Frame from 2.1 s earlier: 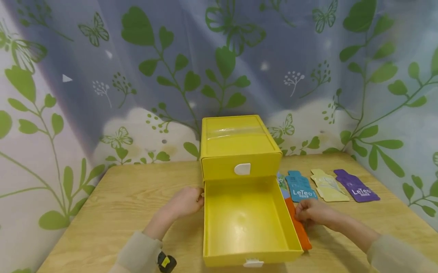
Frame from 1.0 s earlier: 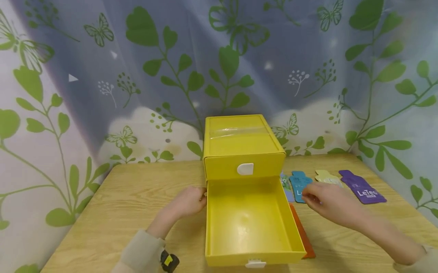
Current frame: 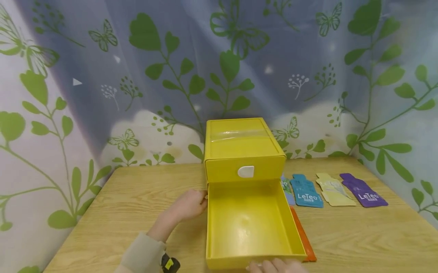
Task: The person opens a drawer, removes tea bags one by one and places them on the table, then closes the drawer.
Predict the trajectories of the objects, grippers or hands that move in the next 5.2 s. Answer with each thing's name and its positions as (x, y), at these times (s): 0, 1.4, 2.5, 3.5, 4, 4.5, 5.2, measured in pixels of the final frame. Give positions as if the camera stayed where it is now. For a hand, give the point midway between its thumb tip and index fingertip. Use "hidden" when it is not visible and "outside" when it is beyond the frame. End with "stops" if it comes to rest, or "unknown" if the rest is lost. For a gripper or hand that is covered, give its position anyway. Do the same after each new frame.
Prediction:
yellow drawer with white tab: hidden (250, 211) (247, 204) (245, 198) (244, 195) (243, 193) (243, 190)
left hand: (207, 198) (208, 198) (208, 198) (216, 203) (217, 200) (213, 202) (210, 199)

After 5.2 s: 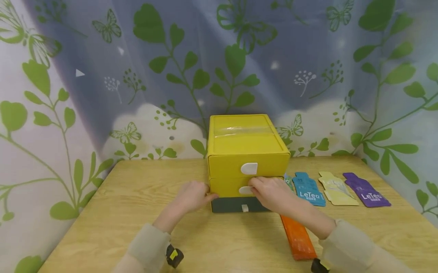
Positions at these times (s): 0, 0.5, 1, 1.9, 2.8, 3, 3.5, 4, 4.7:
dark blue-gray drawer: (243, 206) (243, 206) (242, 206) (241, 204) (243, 207) (243, 209) (245, 213) (247, 217) (248, 223)
right hand: (249, 186) (249, 187) (248, 202) (244, 207) (245, 210) (246, 213) (250, 219) (251, 228) (252, 241)

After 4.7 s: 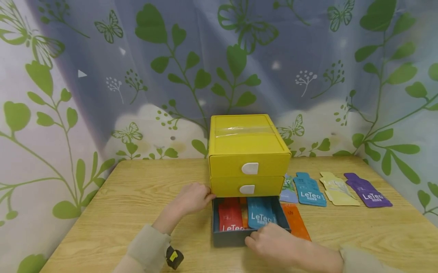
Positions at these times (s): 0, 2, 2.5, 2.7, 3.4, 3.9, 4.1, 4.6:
dark blue-gray drawer: (249, 223) hidden (251, 237) stops
teal LeTea pouch: (261, 213) (261, 213) (261, 213) (261, 213) (261, 213) (265, 238) stops

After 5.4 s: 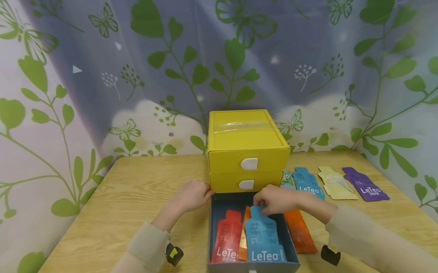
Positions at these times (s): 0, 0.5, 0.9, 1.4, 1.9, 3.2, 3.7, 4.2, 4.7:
teal LeTea pouch: (262, 236) (268, 225) (276, 204) (308, 193) (334, 223) (325, 229) stops
right hand: (257, 209) (268, 199) (282, 181) (311, 170) (319, 192) (304, 195) (281, 192) (273, 197) (264, 203)

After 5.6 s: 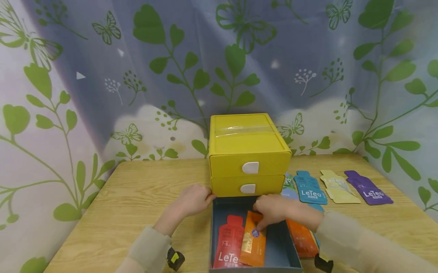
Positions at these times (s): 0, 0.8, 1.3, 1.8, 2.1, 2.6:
orange and gold packet with blue dot: (255, 239) (256, 239) (257, 237) (259, 235) (259, 227) (274, 213)
right hand: (257, 219) (255, 220) (255, 215) (259, 207) (263, 201) (278, 186)

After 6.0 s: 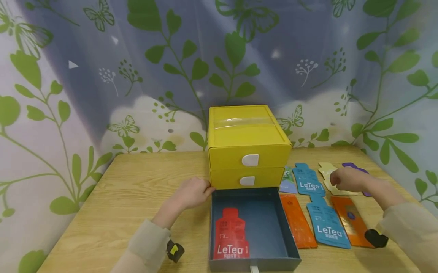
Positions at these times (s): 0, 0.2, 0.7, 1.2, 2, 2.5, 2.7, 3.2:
right hand: (328, 184) (322, 185) (313, 183) (285, 190) (248, 202) (235, 211) (233, 211) (231, 216)

